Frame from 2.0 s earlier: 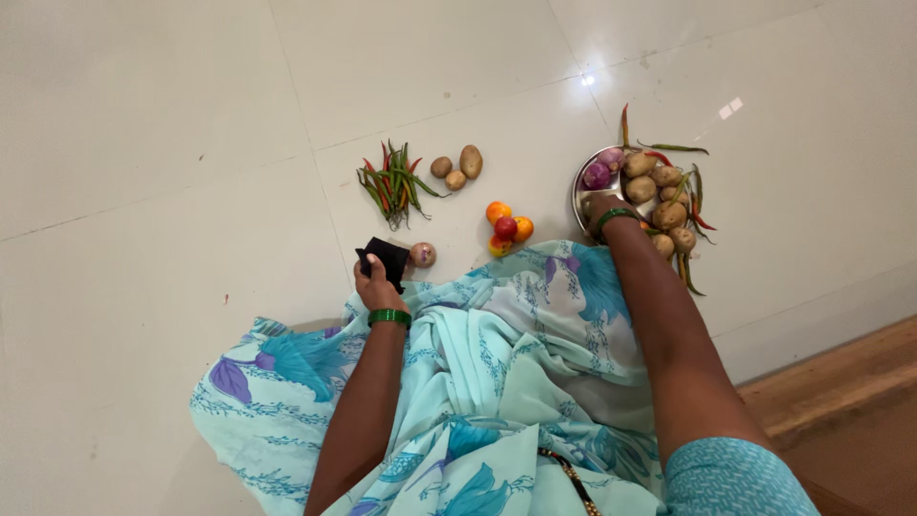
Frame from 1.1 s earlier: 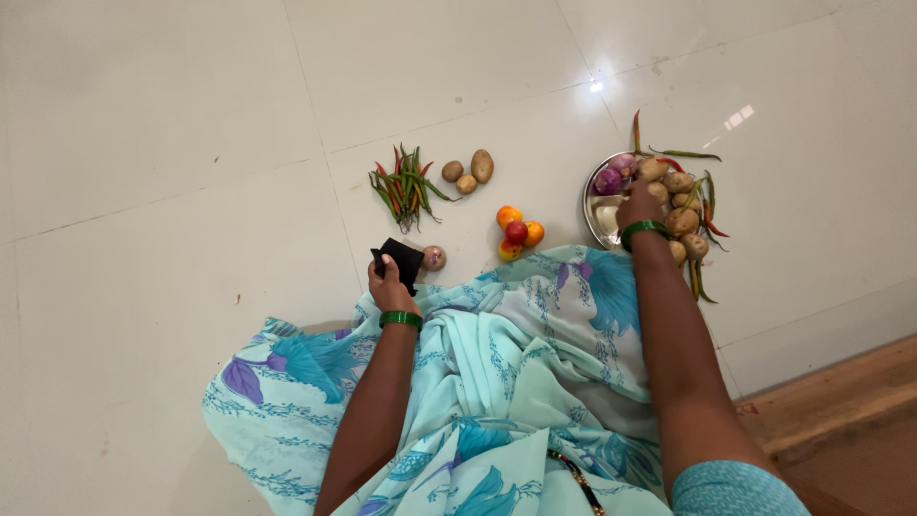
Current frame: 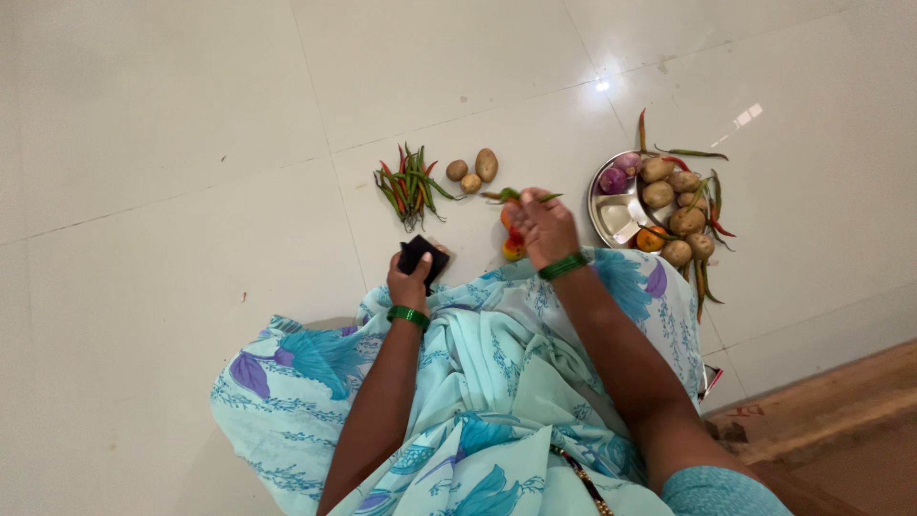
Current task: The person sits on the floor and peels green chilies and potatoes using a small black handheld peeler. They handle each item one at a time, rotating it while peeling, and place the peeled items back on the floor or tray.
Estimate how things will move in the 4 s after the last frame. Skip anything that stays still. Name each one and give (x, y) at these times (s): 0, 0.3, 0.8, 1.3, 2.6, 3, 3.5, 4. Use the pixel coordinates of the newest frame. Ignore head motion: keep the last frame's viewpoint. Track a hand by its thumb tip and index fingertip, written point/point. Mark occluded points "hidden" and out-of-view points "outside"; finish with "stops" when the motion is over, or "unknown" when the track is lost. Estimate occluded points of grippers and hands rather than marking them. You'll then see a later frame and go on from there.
small black cloth: (424, 259) (452, 278) (443, 274) (432, 270) (448, 277) (448, 279) (445, 274) (437, 274)
curved green chili: (516, 195) (480, 226) (466, 241) (505, 213) (468, 256) (467, 260) (459, 260) (465, 251)
small orange chili: (507, 198) (463, 234) (454, 253) (457, 253) (466, 271) (466, 275) (461, 273) (459, 269)
left hand: (428, 254)/(416, 248) (456, 256)/(453, 242) (445, 254)/(445, 252) (436, 250)/(428, 248) (462, 263)/(454, 258) (462, 263)/(455, 258) (454, 259)/(451, 252) (429, 246)/(434, 249)
right hand: (527, 195)/(526, 193) (490, 225)/(491, 225) (477, 246)/(480, 242) (515, 212)/(511, 208) (464, 256)/(464, 251) stops

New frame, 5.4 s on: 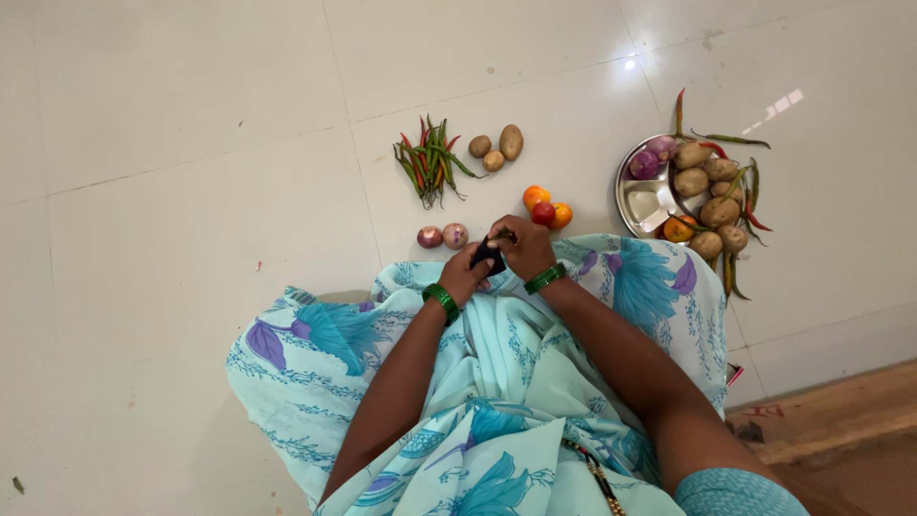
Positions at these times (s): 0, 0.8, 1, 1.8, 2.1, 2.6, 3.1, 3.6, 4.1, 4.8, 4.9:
left hand: (491, 262)/(493, 252) (482, 261)/(481, 256) (481, 262)/(480, 256) (482, 256)/(485, 245) (482, 258)/(483, 241) (484, 260)/(485, 242) (483, 259)/(483, 245) stops
right hand: (492, 240)/(494, 233) (486, 244)/(488, 238) (484, 246)/(487, 240) (488, 245)/(487, 238) (487, 249)/(486, 242) (488, 242)/(492, 234) (486, 246)/(486, 239) (479, 251)/(480, 240) stops

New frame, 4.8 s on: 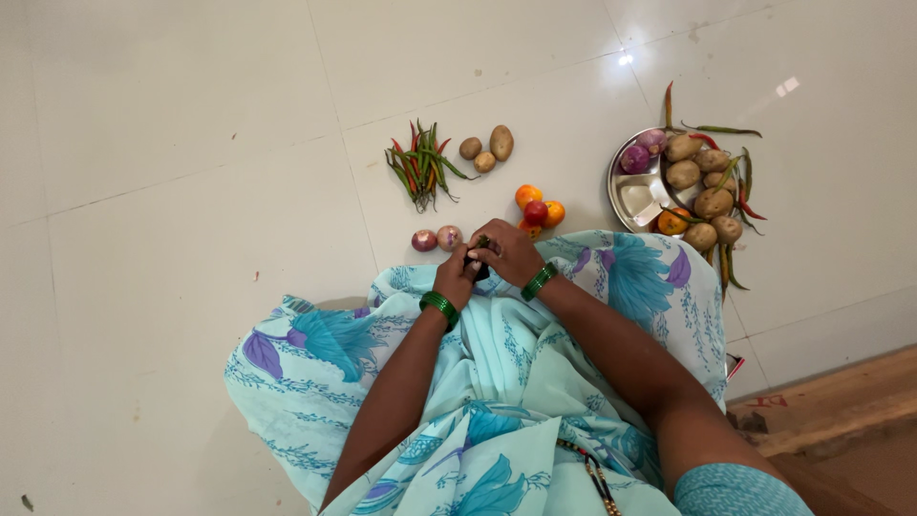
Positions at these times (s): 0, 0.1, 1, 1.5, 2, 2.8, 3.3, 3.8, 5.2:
small black cloth: (477, 265) (477, 264) (471, 261) (477, 257) (472, 251) (318, 253) (228, 282) (234, 277) (301, 255)
curved green chili: (483, 244) (483, 243) (485, 244) (493, 236) (499, 229) (495, 237) (472, 195) (435, 161) hidden
small orange chili: hidden hidden hidden hidden (493, 233) (485, 236) (466, 188) (438, 165) hidden
left hand: (477, 262)/(474, 248) (477, 262)/(475, 248) (486, 265)/(477, 254) (476, 254)/(478, 249) (464, 246)/(471, 236) (282, 247)/(300, 244) (178, 290)/(215, 280) (189, 279)/(222, 274) (299, 247)/(292, 250)
right hand: (471, 252)/(475, 243) (471, 252)/(475, 243) (473, 250)/(475, 245) (477, 241)/(483, 237) (488, 231)/(492, 227) (499, 224)/(504, 221) (484, 194)/(486, 187) (452, 160)/(455, 157) (728, 161)/(735, 159)

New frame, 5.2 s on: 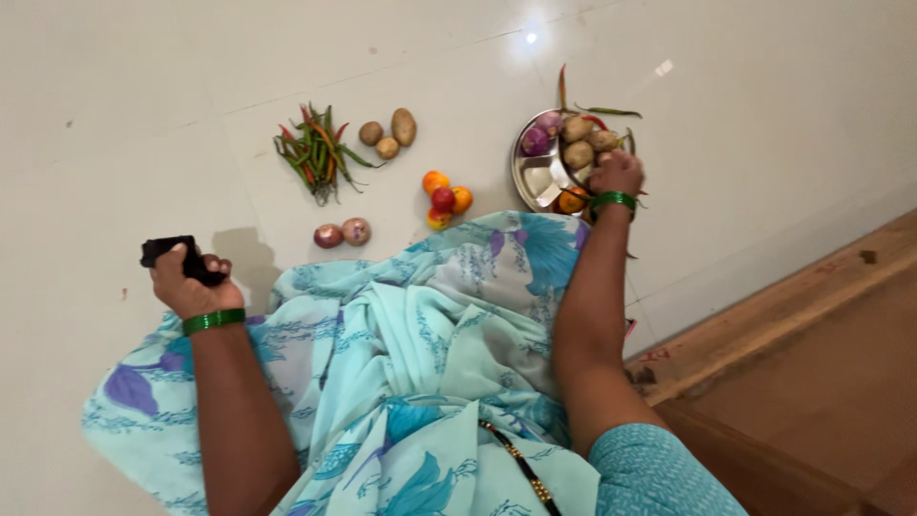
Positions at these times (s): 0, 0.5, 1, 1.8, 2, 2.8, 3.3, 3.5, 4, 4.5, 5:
small black cloth: (182, 258) (197, 265) (205, 263) (196, 255) (196, 250) (195, 252) (195, 246) (196, 246) (204, 244) (202, 244) (211, 243)
long orange-red chili: (562, 87) (562, 87) (562, 87) (562, 87) (562, 87) (562, 87) (614, 39) (597, 78) (585, 92) (609, 93) (641, 2)
long dark green chili: (613, 110) (613, 110) (613, 110) (613, 110) (613, 110) (613, 110) (613, 110) (613, 110) (626, 113) (627, 109) (649, 34)
left hand: (179, 249)/(171, 253) (176, 266)/(195, 261) (179, 262)/(200, 255) (171, 250)/(190, 247) (180, 241)/(193, 243) (183, 239)/(194, 241) (186, 233)/(192, 234) (188, 233)/(193, 233) (194, 231)/(200, 234) (194, 230)/(202, 235) (205, 228)/(211, 231)
right hand: (609, 152)/(615, 149) (574, 189)/(587, 191) (559, 189)/(574, 189) (557, 175)/(572, 172) (547, 159)/(559, 148) (539, 112)/(548, 110) (591, 85)/(601, 78) (594, 109)/(601, 97) (582, 128)/(584, 125) (577, 119)/(599, 121) (589, 70)/(616, 43)

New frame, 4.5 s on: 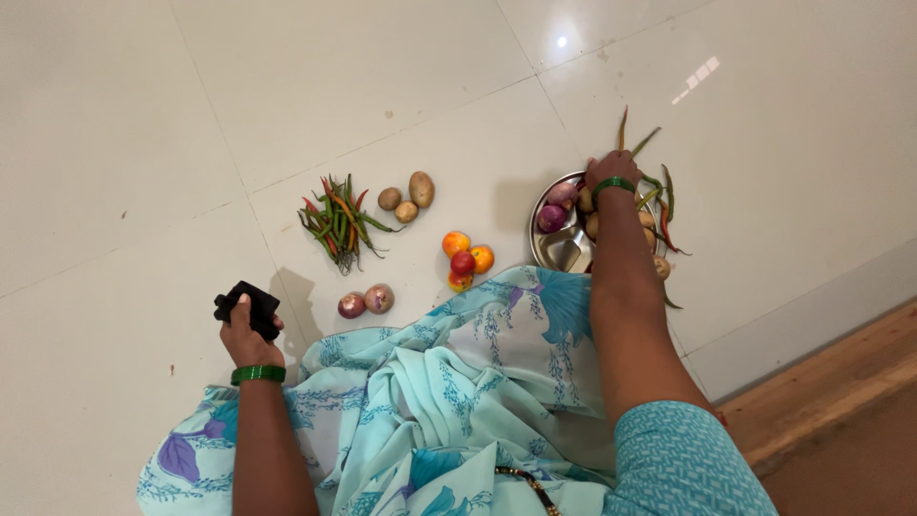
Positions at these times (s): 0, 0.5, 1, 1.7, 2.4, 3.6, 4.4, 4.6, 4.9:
small black cloth: (249, 308) (257, 307) (346, 304) (387, 303) (392, 302) (400, 297) (377, 299) (368, 300) (357, 298)
long orange-red chili: (622, 130) (636, 50) (354, 272) (385, 263) (372, 266) (374, 273) (356, 288) (357, 291) (374, 306)
long dark green chili: (643, 143) (648, 78) (358, 253) (351, 273) (363, 273) (362, 277) hidden hidden hidden
left hand: (242, 297)/(249, 300) (252, 294)/(257, 296) (345, 290)/(354, 277) (390, 282)/(394, 278) (380, 281)/(382, 280) (396, 292)/(387, 290) (366, 288)/(372, 285) (357, 287)/(363, 287) (340, 285)/(348, 284)
right hand: (592, 159)/(615, 158) (593, 116)/(616, 89) (400, 290)/(387, 277) (403, 291)/(403, 283) (405, 283)/(401, 272) (405, 294)/(408, 289) (397, 310)/(392, 296) (394, 316)/(398, 306) (390, 321)/(397, 312)

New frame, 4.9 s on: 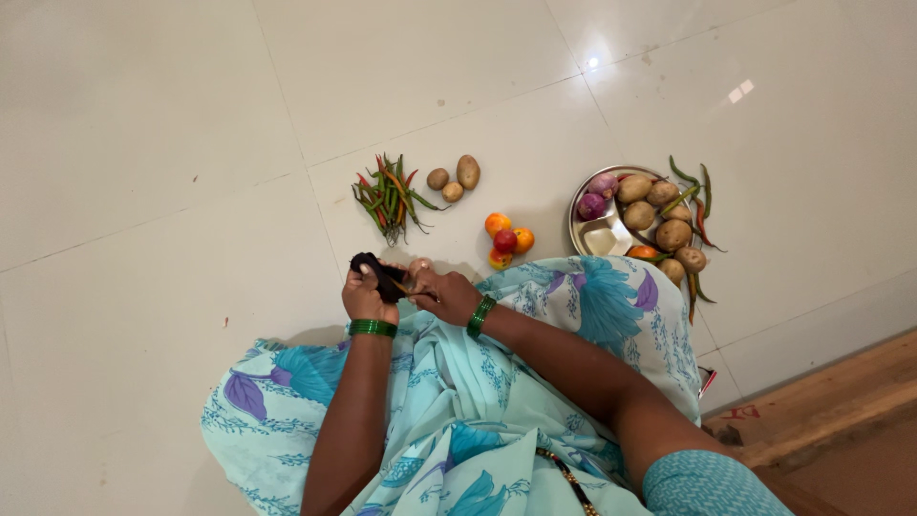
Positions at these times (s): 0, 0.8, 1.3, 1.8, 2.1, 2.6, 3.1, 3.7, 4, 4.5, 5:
small black cloth: (380, 275) (423, 266) (407, 275) (399, 275) (400, 275) (402, 273) (379, 270) (347, 271) (363, 266) (414, 275) (408, 275)
long orange-red chili: (398, 284) (407, 239) (384, 254) (378, 259) (382, 258) (382, 260) (401, 286) (424, 236) (431, 221) (422, 242) (408, 241)
long dark green chili: hidden (404, 241) (379, 257) (375, 262) hidden hidden hidden (427, 241) (433, 228) (421, 246) (407, 246)
left hand: (364, 261)/(371, 260) (421, 265)/(426, 260) (403, 263)/(408, 260) (392, 263)/(397, 262) (394, 261)/(400, 261) (397, 261)/(403, 259) (371, 258)/(378, 258) (331, 260)/(337, 259) (350, 253)/(359, 253) (412, 265)/(412, 261) (411, 263)/(412, 259)
right hand: (413, 300)/(420, 292) (438, 268)/(442, 264) (426, 282)/(428, 274) (422, 289)/(421, 279) (424, 289)/(425, 280) (421, 291)/(426, 285) (418, 300)/(420, 291) (446, 256)/(452, 254) (454, 249)/(458, 246) (443, 261)/(446, 258) (435, 263)/(439, 261)

